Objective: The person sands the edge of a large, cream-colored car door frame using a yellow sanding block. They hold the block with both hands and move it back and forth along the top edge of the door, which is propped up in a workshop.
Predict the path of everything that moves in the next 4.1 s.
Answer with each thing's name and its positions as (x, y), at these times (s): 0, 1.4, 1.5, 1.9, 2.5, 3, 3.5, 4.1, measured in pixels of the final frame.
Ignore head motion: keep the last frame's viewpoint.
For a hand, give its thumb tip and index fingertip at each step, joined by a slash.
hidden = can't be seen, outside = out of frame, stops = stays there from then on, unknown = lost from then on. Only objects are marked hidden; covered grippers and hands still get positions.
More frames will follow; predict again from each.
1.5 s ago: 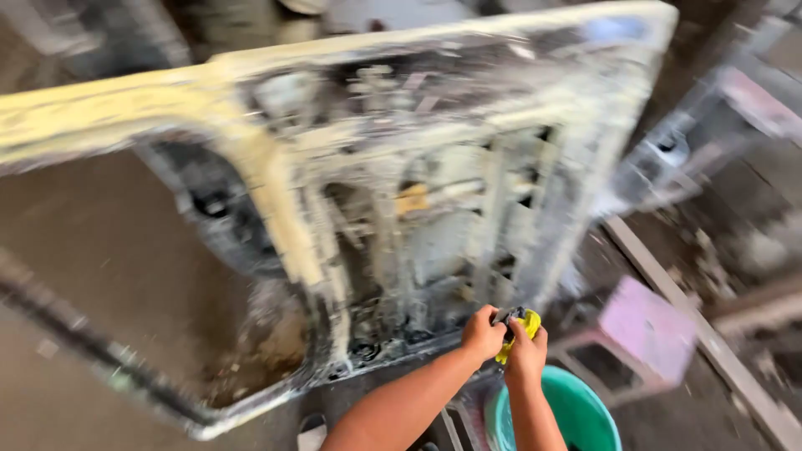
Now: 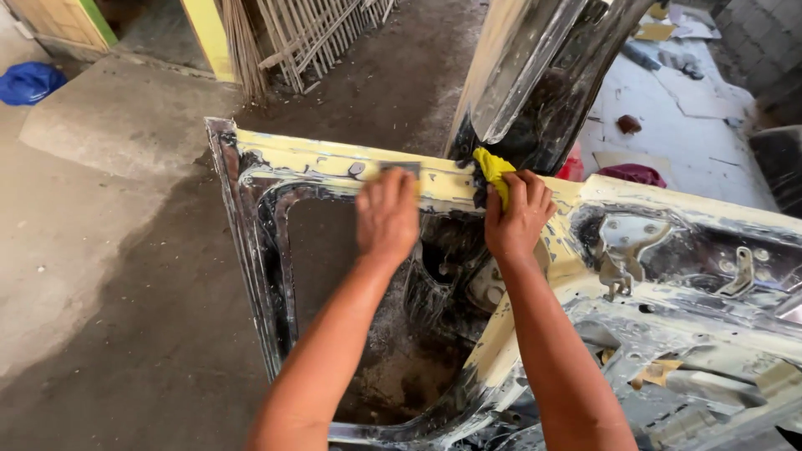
grey and tan sandpaper piece: (400, 177) (365, 166) (333, 166) (278, 161) (391, 167) (446, 163) (457, 162) (424, 174)
yellow and dark rag: (490, 175) (464, 173) (464, 178) (310, 157) (473, 173) (478, 168) (483, 169) (485, 172)
left hand: (407, 197)/(403, 173) (394, 210)/(366, 164) (375, 209)/(346, 162) (321, 206)/(282, 158) (413, 221)/(392, 166) (455, 225)/(441, 162) (462, 213)/(452, 162) (436, 225)/(424, 175)
right hand: (487, 189)/(501, 174) (467, 182)/(482, 171) (464, 186)/(479, 174) (321, 172)/(333, 152) (487, 179)/(496, 158) (487, 178)/(491, 161) (486, 181)/(491, 163) (494, 180)/(497, 163)

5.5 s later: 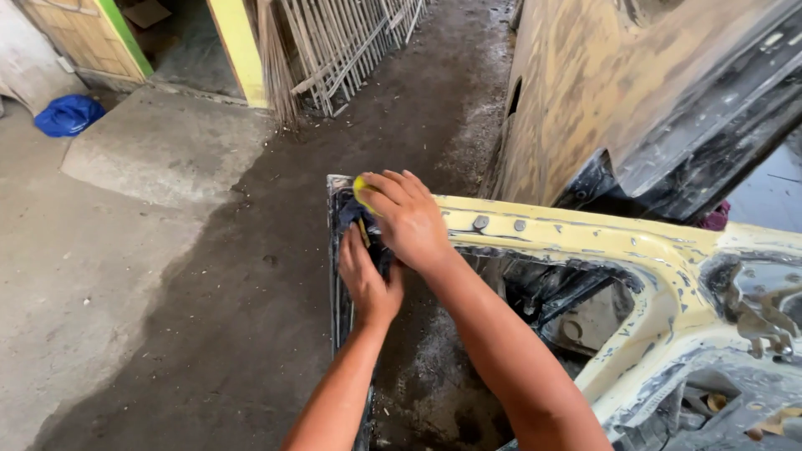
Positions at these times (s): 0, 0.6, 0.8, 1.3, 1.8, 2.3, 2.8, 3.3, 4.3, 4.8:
grey and tan sandpaper piece: (355, 225) (409, 216) (477, 218) (466, 212) (465, 213) (512, 219) (492, 217) (554, 222) (511, 216) (521, 219)
yellow and dark rag: (360, 202) (596, 221) (594, 219) (599, 216) (603, 217) (655, 225) (659, 224) (664, 229) (679, 229) (680, 231)
left hand: (397, 258)/(350, 226) (458, 261)/(432, 214) (505, 259)/(479, 211) (504, 259)/(476, 213) (499, 258)/(472, 214) (549, 272)/(538, 219) (524, 275)/(515, 219) (582, 290)/(564, 223) (555, 275)/(519, 216) (564, 277)/(528, 218)
right hand: (385, 218)/(365, 193) (597, 222)/(607, 205) (601, 220)/(612, 201) (597, 222)/(606, 206) (607, 225)/(616, 205) (657, 233)/(670, 218) (653, 235)/(666, 220) (663, 241)/(673, 227) (678, 244)/(690, 228) (677, 243)/(688, 228)

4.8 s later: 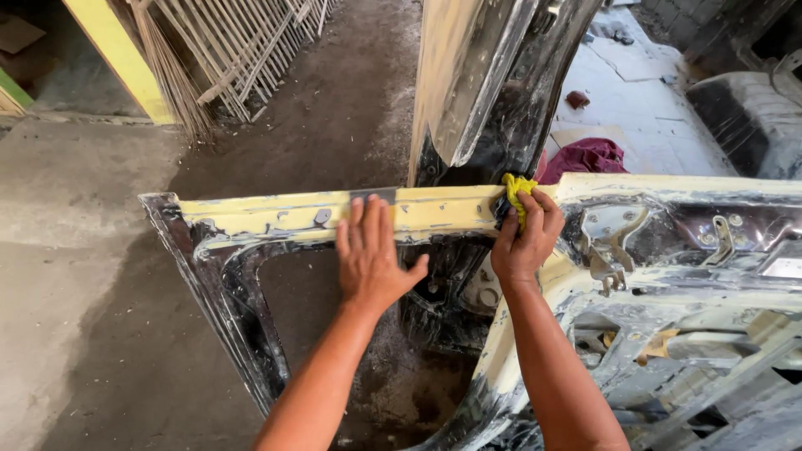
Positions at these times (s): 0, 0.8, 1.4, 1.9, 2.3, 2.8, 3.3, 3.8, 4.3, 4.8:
grey and tan sandpaper piece: (373, 204) (504, 195) (474, 192) (516, 198) (562, 231) (569, 231) (484, 183) (509, 201) (505, 206) (512, 208)
yellow and dark rag: (514, 198) (548, 224) (547, 224) (552, 225) (553, 208) (546, 215) (546, 219) stops
left hand: (423, 255)/(379, 202) (494, 263)/(502, 195) (495, 278)/(484, 201) (503, 287)/(504, 206) (520, 270)/(545, 219) (538, 242)/(556, 212) (478, 207)/(482, 201) (532, 250)/(516, 220) (521, 262)/(515, 225) (534, 262)/(523, 220)
right hand: (514, 209)/(519, 194) (547, 233)/(557, 217) (549, 234)/(558, 221) (548, 236)/(560, 222) (543, 243)/(556, 223) (527, 237)/(533, 236) (545, 232)/(554, 218) stops

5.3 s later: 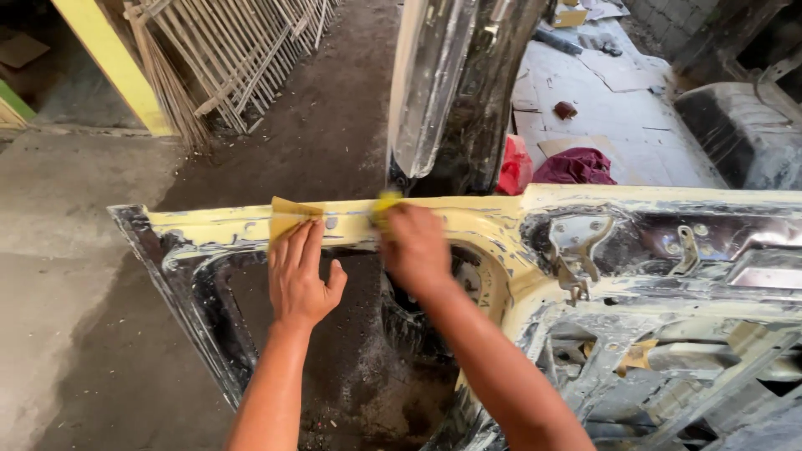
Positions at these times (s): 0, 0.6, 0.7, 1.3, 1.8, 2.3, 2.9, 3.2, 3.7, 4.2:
grey and tan sandpaper piece: (296, 218) (322, 221) (396, 219) (389, 218) (404, 217) (418, 207) (430, 205) (437, 219) stops
yellow and dark rag: (387, 213) (489, 217) (490, 216) (498, 217) stops
left hand: (336, 260)/(318, 221) (371, 247)/(337, 214) (435, 255)/(405, 209) (401, 240)/(400, 213) (421, 231)/(419, 214) (445, 229)/(444, 211) (436, 236)/(445, 221) (437, 230)/(437, 211) (437, 234)/(440, 215) (432, 229)/(435, 213)
right hand: (385, 228)/(397, 208) (481, 223)/(496, 215) (485, 222)/(499, 214) (492, 224)/(506, 218) stops

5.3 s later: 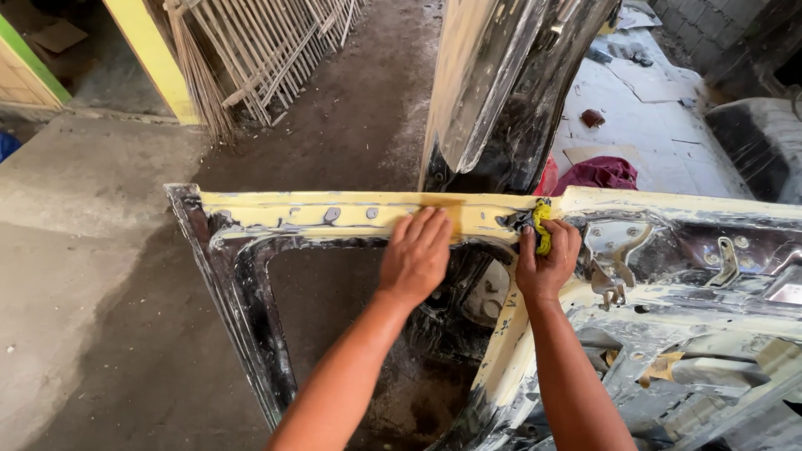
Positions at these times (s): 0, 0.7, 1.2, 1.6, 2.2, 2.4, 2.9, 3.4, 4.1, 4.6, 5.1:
grey and tan sandpaper piece: (440, 214) (424, 215) (314, 209) (323, 211) (218, 212) (275, 209) (329, 202) (343, 209) (239, 214) (246, 216) (188, 227)
yellow and dark rag: (535, 224) (537, 225) (538, 227) (540, 228) (282, 209) (412, 210) (493, 215) (493, 215) (491, 217) (489, 221) (195, 213)
left hand: (439, 234)/(443, 218) (429, 237)/(425, 217) (330, 231)/(326, 216) (346, 240)/(346, 223) (240, 235)/(235, 217) (295, 239)/(287, 216) (361, 234)/(351, 208) (355, 240)/(357, 217) (279, 243)/(272, 221) (273, 241)/(271, 229) (201, 244)/(206, 232)
right hand: (529, 227)/(544, 223) (529, 230)/(545, 225) (532, 230)/(546, 227) (528, 232)/(542, 228) (282, 226)/(285, 212) (398, 222)/(408, 212) (487, 220)/(500, 211) (487, 219)/(499, 212) (486, 219)/(498, 213) (480, 223)/(493, 217) (207, 227)/(204, 209)

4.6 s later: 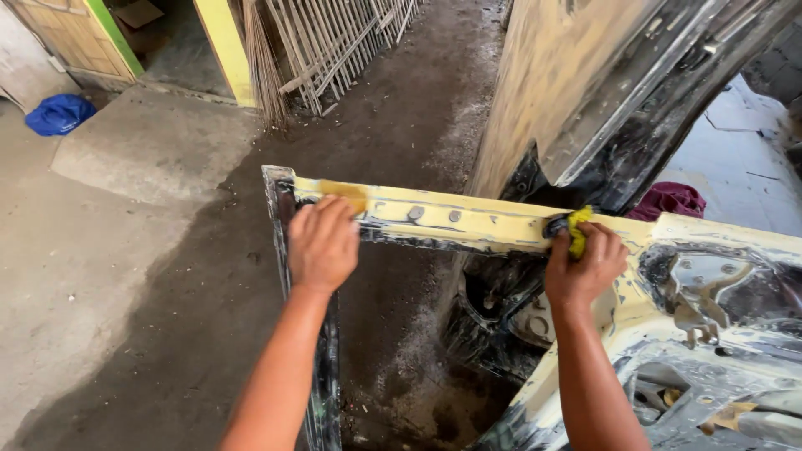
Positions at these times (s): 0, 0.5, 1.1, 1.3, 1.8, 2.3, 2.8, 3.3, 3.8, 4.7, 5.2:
grey and tan sandpaper piece: (342, 199) (283, 204) (463, 214) (499, 214) (586, 225) (555, 220) (615, 209) (616, 214) (642, 209) (611, 228) (604, 229)
yellow and dark rag: (573, 229) (298, 191) (589, 229) (633, 249) (625, 251) (623, 250) (623, 250) (628, 251) (594, 210) (527, 210) (561, 220)
left hand: (363, 225)/(362, 213) (293, 221)/(297, 211) (470, 238)/(470, 214) (511, 246)/(511, 222) (586, 252)/(591, 235) (568, 242)/(576, 226) (615, 286)/(603, 222) (601, 267)/(581, 220) (588, 252)/(578, 210) (523, 219)/(520, 212) (549, 234)/(561, 196)
right hand: (563, 230)/(578, 226) (305, 206)/(306, 189) (572, 225)/(587, 221) (624, 243)/(637, 243) (618, 254)/(633, 249) (614, 256)/(629, 250) (612, 256)/(630, 250) (620, 257)/(630, 253) (601, 226)/(600, 212) (615, 220)/(634, 221) (610, 216)/(630, 219)

